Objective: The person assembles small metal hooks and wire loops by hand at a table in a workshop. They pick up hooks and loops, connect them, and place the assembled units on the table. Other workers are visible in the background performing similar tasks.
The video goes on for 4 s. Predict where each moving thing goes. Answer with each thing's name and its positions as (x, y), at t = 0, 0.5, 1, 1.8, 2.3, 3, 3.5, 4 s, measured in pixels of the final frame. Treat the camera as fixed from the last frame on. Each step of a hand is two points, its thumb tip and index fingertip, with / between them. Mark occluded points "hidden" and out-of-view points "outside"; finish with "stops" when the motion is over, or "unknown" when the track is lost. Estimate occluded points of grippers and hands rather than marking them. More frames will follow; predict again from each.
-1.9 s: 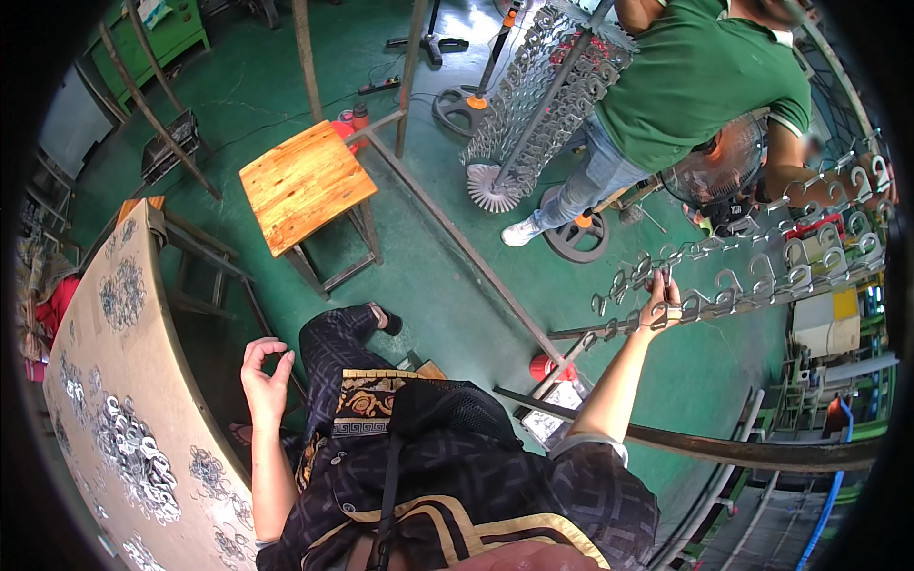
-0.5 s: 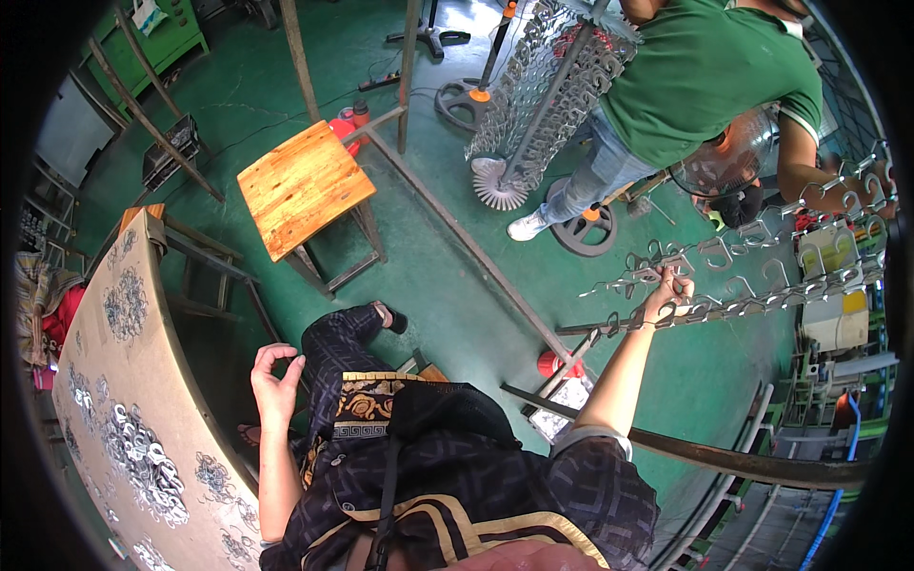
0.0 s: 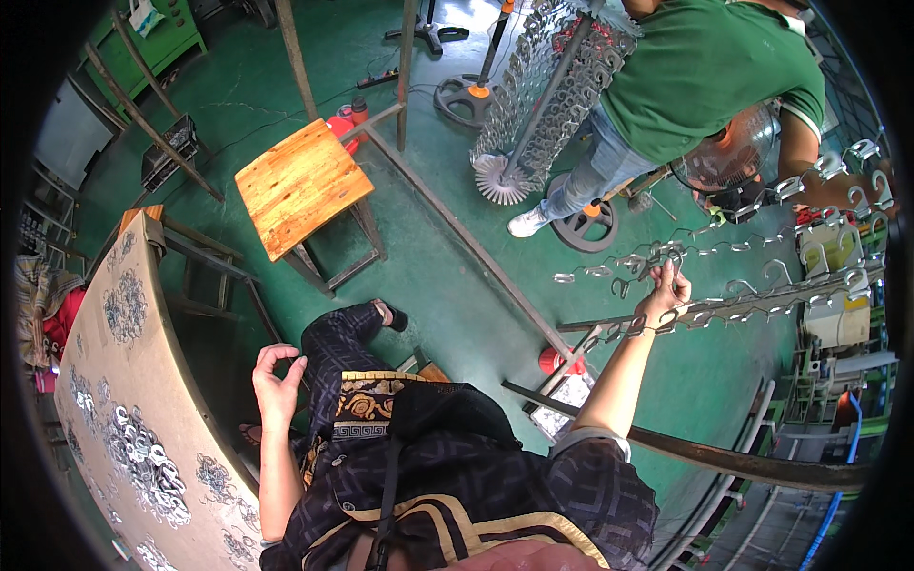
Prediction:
silver metal hook: (671, 261) (678, 262) (673, 261) (655, 280) (640, 298) (632, 345) (643, 344) (652, 325)
right hand: (669, 263)/(671, 273) (675, 266)/(677, 271) (672, 267)/(673, 270) (650, 284)/(651, 292) (635, 301)/(635, 309) (628, 348)/(627, 355) (639, 349)/(642, 352) (644, 332)/(648, 335)

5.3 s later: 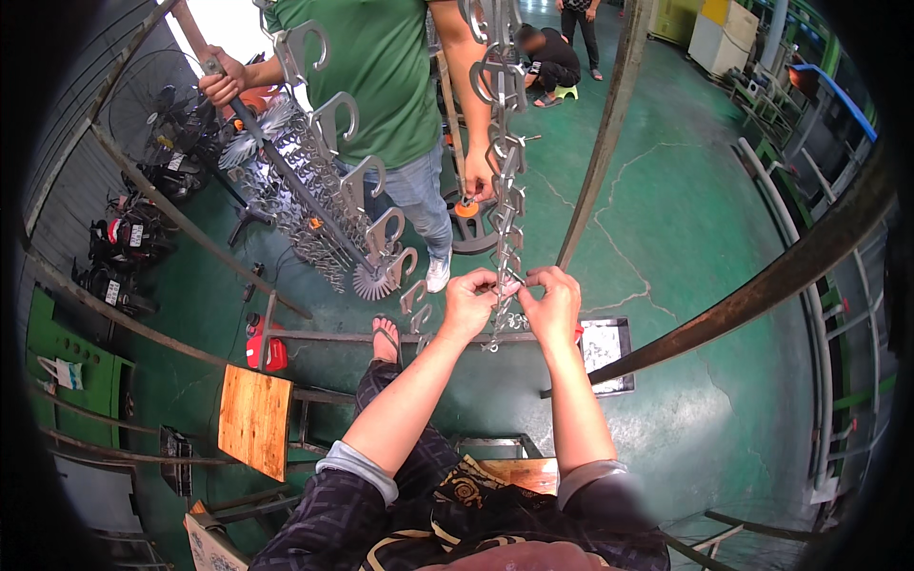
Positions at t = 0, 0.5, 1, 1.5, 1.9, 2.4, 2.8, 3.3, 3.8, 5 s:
silver metal hook: (514, 284) (510, 291) (513, 295) (529, 300) hidden hidden hidden hidden hidden hidden
chain of linked metal hooks: (507, 178) (505, 170) (510, 157) (484, 129) (484, 129) (484, 129) (484, 129) (484, 129) (484, 129) hidden
left hand: (512, 287)/(507, 283) (512, 291)/(503, 288) (514, 296)/(512, 289) (481, 308)/(483, 291) (440, 419)/(437, 405) (423, 429)/(418, 423) (383, 427)/(386, 419) (381, 286)/(362, 253) (363, 276)/(365, 271) (498, 353)/(501, 352)
right hand: (522, 289)/(528, 284) (517, 297)/(527, 293) (519, 299)/(529, 296) (525, 305)/(537, 289) (507, 419)/(512, 404) (495, 456)/(490, 438) (504, 452)/(504, 436) (476, 475)/(498, 444) (447, 418)/(456, 415) (503, 396)/(500, 401)

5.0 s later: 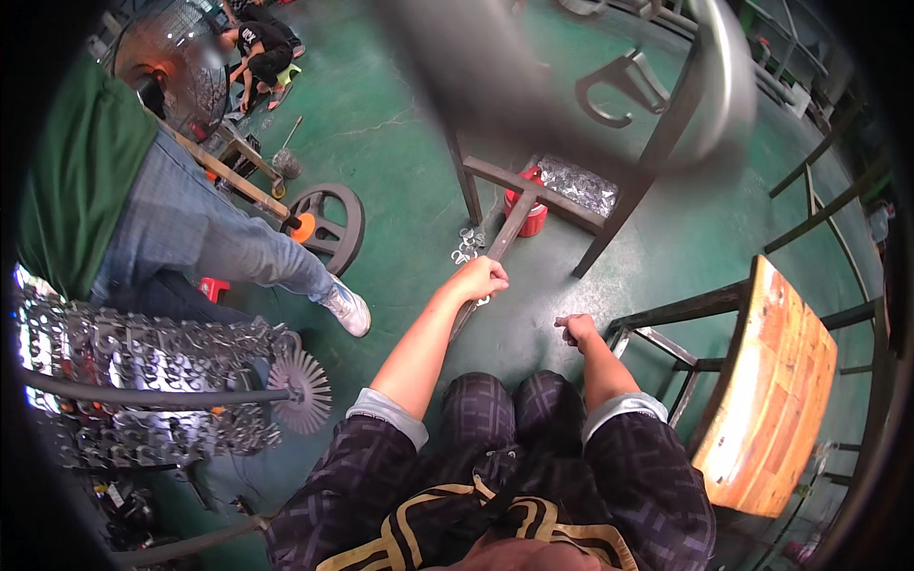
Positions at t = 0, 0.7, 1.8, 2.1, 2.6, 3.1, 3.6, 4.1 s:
bunch of silver metal hooks: (468, 246) (468, 246) (468, 246) (468, 246) (474, 249) (502, 296) (524, 326) (513, 312)
left hand: (504, 286)/(503, 282) (453, 307)/(456, 299) (469, 313)/(471, 302) (495, 312)/(496, 306) (485, 261)/(484, 242) (495, 298)/(505, 279) (403, 239)/(395, 223) (452, 264)/(453, 257)
right hand: (555, 320)/(558, 327) (570, 361)/(572, 357) (551, 409)/(554, 405) (523, 337)/(517, 344) (536, 302)/(523, 311) (508, 286)/(494, 289) (535, 317)/(521, 325) (518, 297)/(505, 311)

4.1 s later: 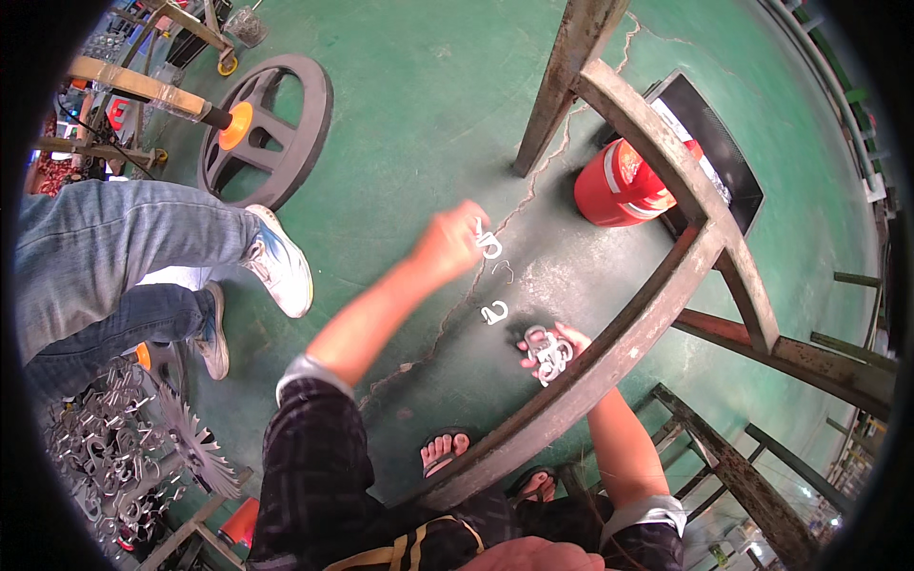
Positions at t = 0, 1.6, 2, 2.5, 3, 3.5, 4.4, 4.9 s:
bunch of silver metal hooks: (547, 354) (562, 331) (575, 346) (594, 365) (586, 370) (574, 382) (552, 363) (557, 357)
silver metal hook: (490, 247) (490, 247) (490, 247) (490, 247) (490, 247) (490, 247) (495, 272) hidden
left hand: (468, 232)/(472, 221) (545, 281)/(543, 273) (571, 336)/(574, 321) (538, 450)/(539, 444) (568, 396)/(574, 389) (494, 321)/(488, 309) (492, 283)/(483, 270) (466, 354)/(478, 330)
right hand: (560, 323)/(533, 339) (584, 318)/(563, 318) (590, 315)/(573, 318) (605, 334)/(583, 338) (589, 333)/(570, 338) (566, 338)/(546, 346) (557, 315)/(536, 322) (566, 325)/(540, 328)

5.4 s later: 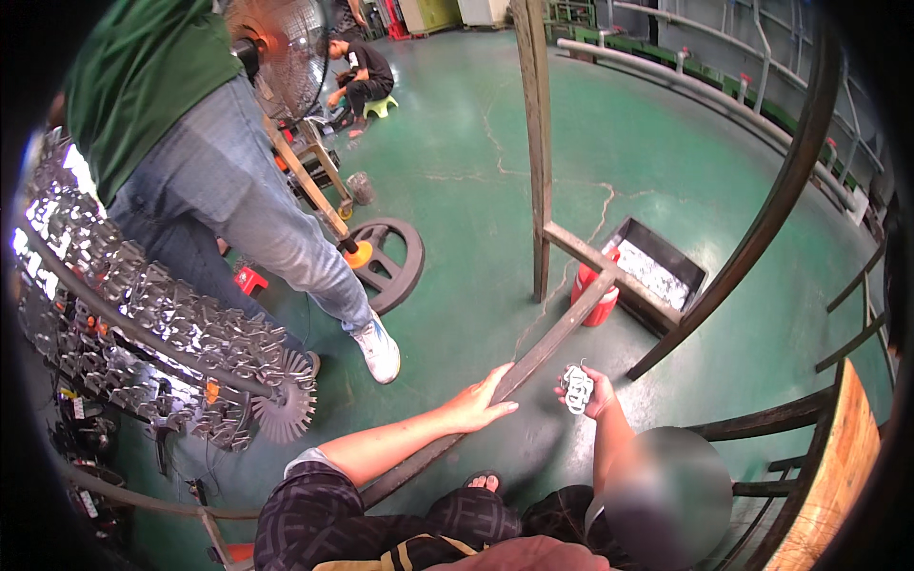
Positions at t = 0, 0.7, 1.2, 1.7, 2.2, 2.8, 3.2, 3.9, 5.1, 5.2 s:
bunch of silver metal hooks: (577, 388) (584, 378) (623, 368) (638, 417) (444, 348) hidden hidden hidden hidden hidden
left hand: (517, 408)/(510, 363) (512, 404)/(499, 364) (455, 446)/(438, 436) (342, 539)/(335, 535) outside/(277, 569) unknown
right hand: (584, 367)/(567, 368) (597, 356)/(576, 352) (634, 335)/(607, 335) (612, 337)/(571, 366) (436, 165)/(321, 230) unknown

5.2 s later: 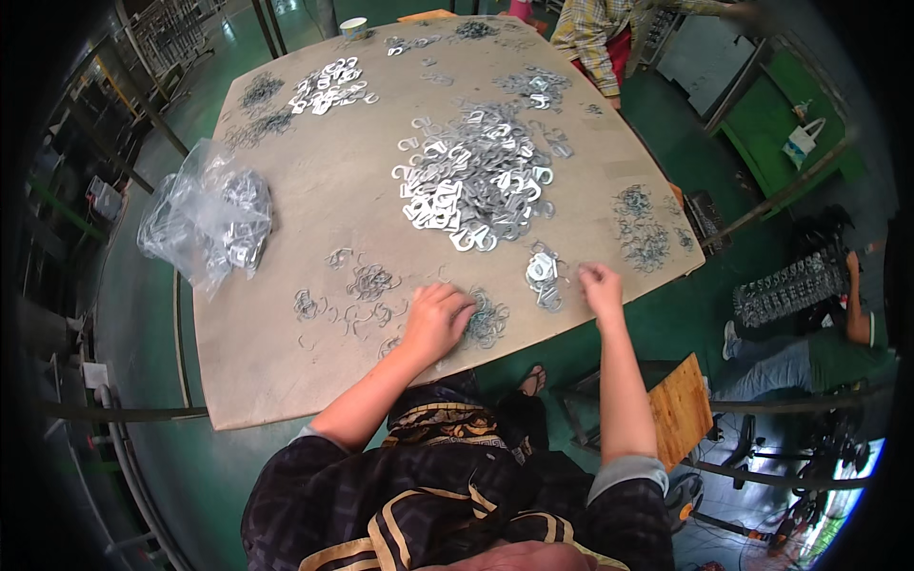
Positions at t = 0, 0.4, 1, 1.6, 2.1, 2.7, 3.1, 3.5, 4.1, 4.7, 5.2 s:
silver metal hook: hidden (549, 272) (561, 255) (544, 256) (547, 242) (544, 248) (543, 252) (543, 248) (602, 247) (584, 261) (555, 277)
left hand: (470, 311)/(470, 304) (519, 249)/(518, 247) (499, 256)/(498, 252) (535, 261)/(531, 255) (534, 238)/(539, 231) (501, 261)/(504, 257) (527, 274)/(526, 267) (531, 274)/(533, 265) (502, 277)/(509, 261) (411, 281)/(413, 275) (496, 287)/(495, 280)
right hand: (580, 272)/(580, 264) (547, 279)/(552, 268) (567, 261)/(565, 253) (535, 271)/(551, 233) (549, 252)/(559, 209) (551, 245)/(552, 238) (548, 256)/(547, 248) (550, 252)/(548, 249) (610, 251)/(610, 249) (594, 265)/(593, 262) (562, 289)/(564, 283)

